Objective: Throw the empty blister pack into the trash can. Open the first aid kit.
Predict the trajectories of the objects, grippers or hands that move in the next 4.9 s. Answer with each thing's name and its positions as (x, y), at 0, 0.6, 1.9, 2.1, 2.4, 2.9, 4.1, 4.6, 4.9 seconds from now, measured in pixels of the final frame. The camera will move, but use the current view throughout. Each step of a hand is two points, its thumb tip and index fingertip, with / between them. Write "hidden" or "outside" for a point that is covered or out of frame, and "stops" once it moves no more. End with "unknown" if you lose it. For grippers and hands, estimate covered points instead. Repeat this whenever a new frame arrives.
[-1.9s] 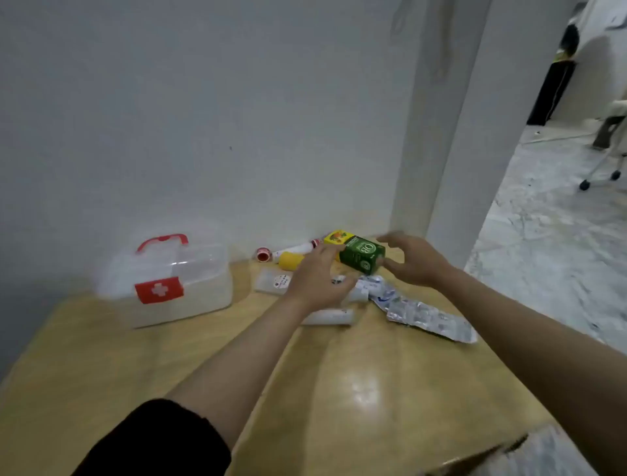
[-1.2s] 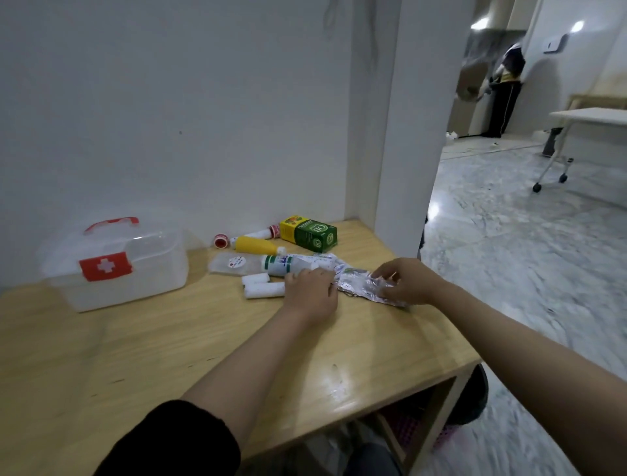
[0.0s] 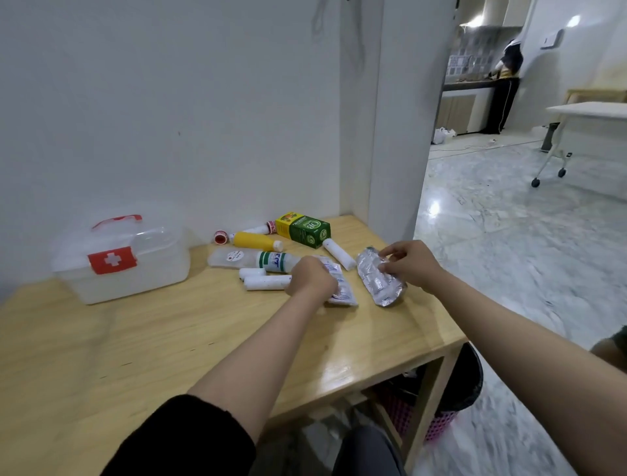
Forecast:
silver foil blister pack: (379, 277) (397, 253) hidden hidden hidden hidden hidden hidden hidden
white and blue blister pack: (339, 283) (358, 233) hidden hidden hidden hidden hidden hidden hidden
left hand: (338, 289)/(329, 276) (361, 239)/(352, 226) (445, 250)/(438, 243) (417, 225)/(407, 216) (299, 230)/(295, 224) (112, 276)/(87, 240) (88, 235)/(29, 235) (104, 245)/(19, 244) (109, 257)/(46, 247)
right hand: (382, 269)/(381, 259) (408, 247)/(402, 236) (463, 271)/(459, 263) (436, 234)/(432, 228) (325, 231)/(321, 225) (159, 249)/(152, 232) (151, 237)/(149, 220) (146, 226)/(140, 211) (140, 201)/(139, 190)

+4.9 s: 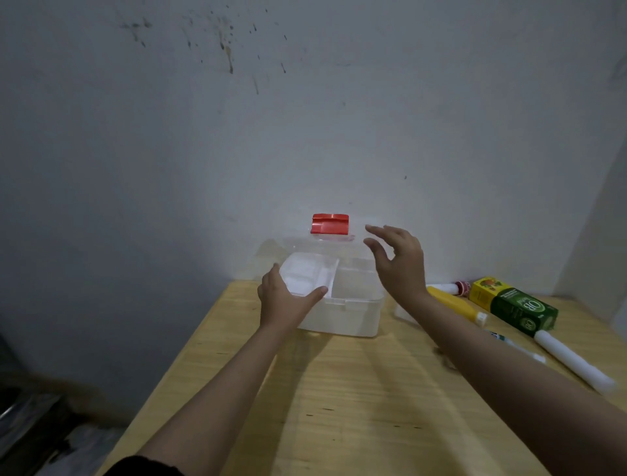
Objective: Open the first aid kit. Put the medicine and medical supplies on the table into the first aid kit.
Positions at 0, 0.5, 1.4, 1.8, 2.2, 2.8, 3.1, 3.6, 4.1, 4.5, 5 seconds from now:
translucent first aid kit with red handle: (329, 292) (335, 303) (335, 302) (333, 303) (334, 302) (335, 304) stops
green and yellow medicine box: (513, 305) (513, 305) (513, 305) (502, 298) (466, 258) (363, 290) (355, 294) (357, 297) (355, 297) (353, 303) (351, 301)
left hand: (324, 287)/(275, 261) (330, 311)/(277, 279) (334, 309)/(278, 276) (332, 311)/(278, 278) (335, 311)/(281, 277) (332, 309)/(279, 274) (331, 308)/(278, 276) (334, 311)/(285, 279) (334, 310)/(295, 273) (333, 310)/(300, 271) (334, 310)/(312, 277)
right hand: (367, 241)/(366, 229) (368, 221)/(386, 203) (480, 291)/(488, 275) (510, 316)/(518, 294) (473, 279)/(479, 252) (377, 293)/(365, 272) (358, 304)/(351, 281) (369, 302)/(355, 281) (367, 309)/(364, 284) (367, 309)/(362, 290) (366, 308)/(356, 300)

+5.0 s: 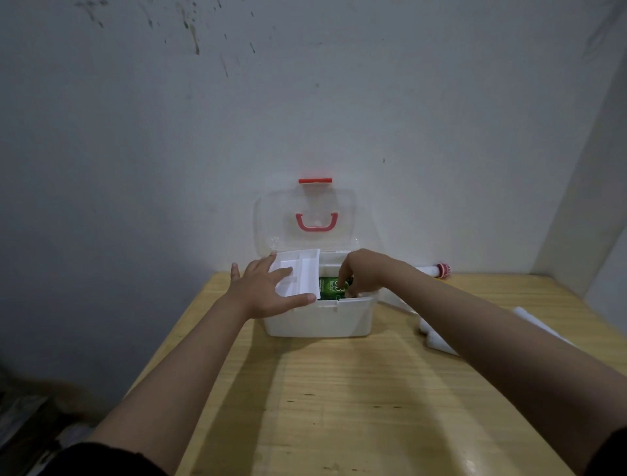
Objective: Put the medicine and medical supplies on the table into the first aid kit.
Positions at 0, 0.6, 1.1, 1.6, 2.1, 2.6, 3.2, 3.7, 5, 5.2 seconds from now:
long white gauze roll: (441, 343) (441, 343) (441, 343) (441, 343) (479, 369) (488, 303) (522, 325) (530, 329) (353, 260) (350, 271)
long white gauze roll: (542, 326) (542, 326) (542, 326) (542, 326) (542, 326) hidden hidden (553, 321) (367, 263) (363, 275)
right hand: (347, 294)/(338, 286) (336, 294)/(330, 285) (338, 286)/(330, 277) (403, 277)/(399, 271) (476, 358)/(465, 347) (483, 300)/(477, 289) (523, 332)/(521, 320) (533, 343)/(536, 332) (365, 243)/(365, 244) (351, 247)/(355, 249)

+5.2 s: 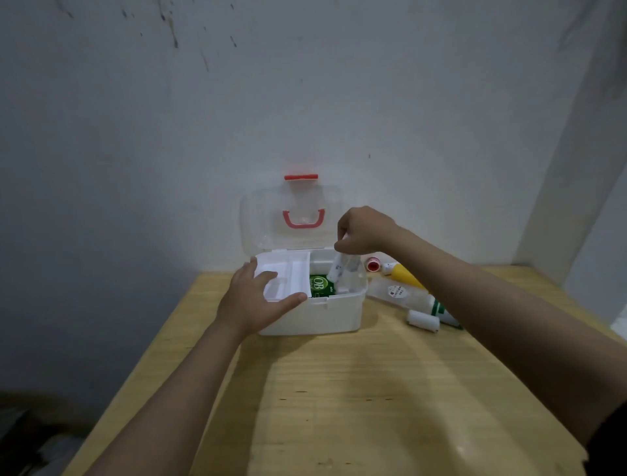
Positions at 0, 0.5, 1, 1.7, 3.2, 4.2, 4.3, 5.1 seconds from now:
long white gauze roll: (338, 267) (336, 273) (331, 278) (330, 271) stops
clear bottle with round white label: (397, 292) (397, 292) (397, 292) (397, 292) (355, 254) (317, 280) (316, 280) (315, 274)
right hand: (338, 243)/(342, 245) (326, 255)/(325, 250) (325, 263)/(330, 247) (333, 252)/(333, 242) (366, 257)/(367, 239) (316, 285)/(320, 283) (315, 286)/(319, 283) (350, 257)/(345, 249)

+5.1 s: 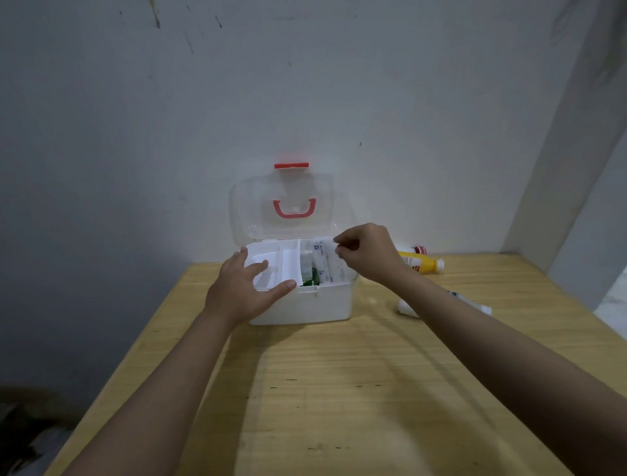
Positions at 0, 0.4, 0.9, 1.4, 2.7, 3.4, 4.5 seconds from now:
white bottle with green-striped label: (468, 302) (468, 302) (460, 302) (412, 260) (337, 261) stops
yellow bottle with white cap: (419, 263) (419, 263) (419, 263) (419, 263) (419, 263) (406, 261) (335, 267)
left hand: (293, 283)/(266, 259) (292, 284)/(274, 256) (295, 285)/(274, 264) (297, 282)/(282, 255) (303, 281)/(289, 262) (303, 279)/(286, 257) (304, 282)/(281, 248)
right hand: (342, 246)/(336, 238) (415, 292)/(413, 271) (463, 316)/(453, 288) (414, 255)/(415, 246) (337, 253)/(334, 236) (422, 271)/(417, 251) (334, 259)/(324, 245)

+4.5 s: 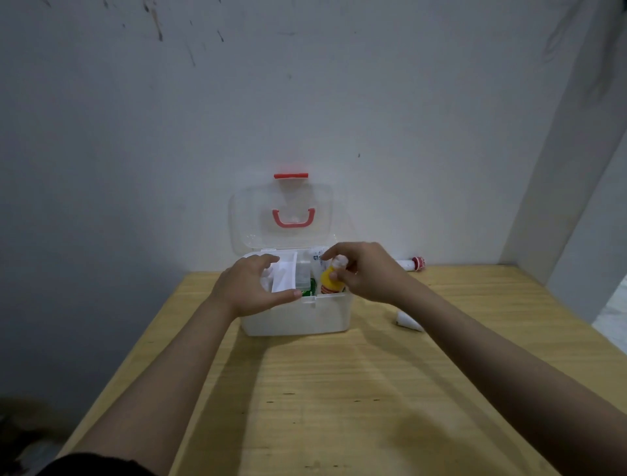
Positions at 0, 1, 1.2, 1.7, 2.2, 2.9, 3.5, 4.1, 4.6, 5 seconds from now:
short white gauze roll: (409, 321) (412, 320) (402, 303) (266, 266) (249, 291) stops
medium white gauze roll: (404, 265) (404, 265) (404, 265) (404, 265) (404, 265) (387, 264) (369, 226) (283, 280) stops
left hand: (302, 293)/(280, 258) (302, 292)/(278, 260) (302, 292)/(278, 259) (272, 296)/(234, 256) (263, 293)/(243, 261) (263, 292)/(239, 260) stops
right hand: (333, 270)/(322, 255) (411, 332)/(407, 316) (401, 311)/(403, 303) (267, 266)/(271, 255) (258, 285)/(262, 281) (402, 273)/(393, 261) (378, 235)/(377, 224) (295, 266)/(277, 262) (399, 252)/(395, 245) (412, 270)/(422, 259)

